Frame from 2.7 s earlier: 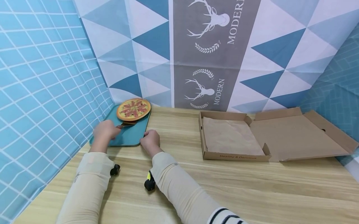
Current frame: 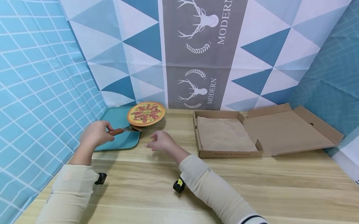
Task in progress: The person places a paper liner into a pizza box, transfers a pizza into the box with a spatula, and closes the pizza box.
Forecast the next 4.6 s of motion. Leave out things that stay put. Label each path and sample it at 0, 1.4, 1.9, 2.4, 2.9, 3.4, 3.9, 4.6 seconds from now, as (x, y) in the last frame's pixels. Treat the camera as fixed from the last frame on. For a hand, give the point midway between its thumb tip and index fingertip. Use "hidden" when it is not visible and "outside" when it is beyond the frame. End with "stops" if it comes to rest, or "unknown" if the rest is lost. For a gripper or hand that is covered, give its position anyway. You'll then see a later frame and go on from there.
round toy pizza: (146, 114) (173, 116) (182, 116) (190, 118) (195, 118) (204, 117) (214, 117) (218, 121)
metal spatula with wooden handle: (132, 128) (155, 128) (164, 127) (170, 128) (175, 127) (183, 127) (192, 126) (199, 128)
left hand: (107, 137) (129, 133) (136, 131) (144, 131) (148, 130) (156, 127) (166, 125) (173, 124)
right hand: (144, 142) (168, 145) (179, 148) (191, 149) (208, 147) (236, 143) (255, 140) (259, 146)

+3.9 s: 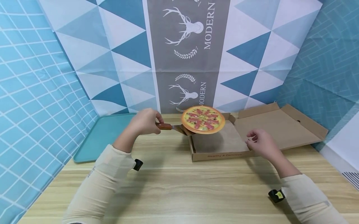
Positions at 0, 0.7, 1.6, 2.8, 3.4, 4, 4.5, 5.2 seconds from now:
round toy pizza: (203, 119) (208, 124) (214, 130) (216, 134) (216, 134) (216, 135) stops
metal spatula with wooden handle: (182, 129) (190, 132) (195, 135) (198, 138) (195, 137) (192, 137) (187, 137) (181, 133)
left hand: (156, 129) (164, 128) (171, 130) (175, 129) (171, 124) (166, 121) (161, 118) (148, 115)
right hand: (245, 140) (249, 145) stops

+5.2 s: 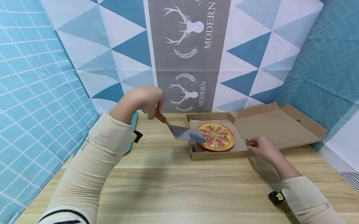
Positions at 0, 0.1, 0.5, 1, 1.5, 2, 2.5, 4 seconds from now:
metal spatula with wooden handle: (181, 132) (180, 131) (179, 131) (171, 135) (162, 138) (151, 138) (140, 139) (115, 133)
left hand: (148, 114) (147, 115) (143, 123) (137, 133) (128, 139) (118, 143) (109, 146) (88, 144)

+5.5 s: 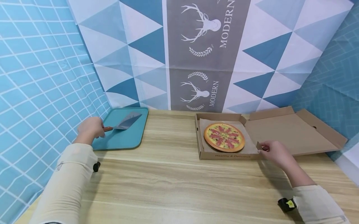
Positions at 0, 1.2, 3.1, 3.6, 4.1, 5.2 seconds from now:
left hand: (98, 136) (133, 126) (196, 133) (196, 133) (192, 139) (185, 121)

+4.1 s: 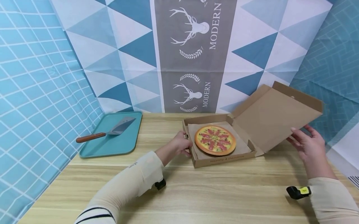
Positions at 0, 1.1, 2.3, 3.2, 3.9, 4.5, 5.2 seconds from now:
round toy pizza: (215, 141) (215, 142) (212, 145) (210, 148) stops
cardboard pizza box: (237, 134) (234, 132) (229, 132) (222, 132) (215, 133) (210, 131) (209, 130)
left hand: (186, 141) (179, 123) (175, 132) (168, 142) (168, 151) (176, 113) (180, 99)

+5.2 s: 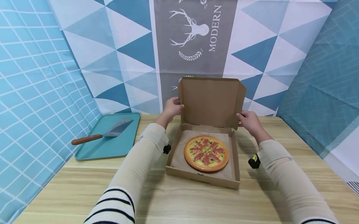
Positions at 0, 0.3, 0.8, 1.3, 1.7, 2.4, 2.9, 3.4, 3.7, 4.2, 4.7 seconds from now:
round toy pizza: (206, 153) (206, 152) (202, 150) (199, 146) (199, 141) (197, 144) (197, 144) (197, 144) (197, 144) (197, 144) hidden
cardboard pizza box: (208, 133) (206, 132) (202, 130) (200, 127) (200, 124) (200, 126) (200, 129) (200, 132) (200, 136) (199, 139) (199, 140)
left hand: (178, 101) (175, 98) (170, 95) (169, 94) (169, 92) (170, 105) (169, 113) (166, 118) (166, 125) (166, 133) (167, 137)
right hand: (238, 117) (234, 115) (226, 110) (223, 106) (223, 104) (223, 115) (225, 119) (228, 123) (230, 131) (230, 137) (230, 141)

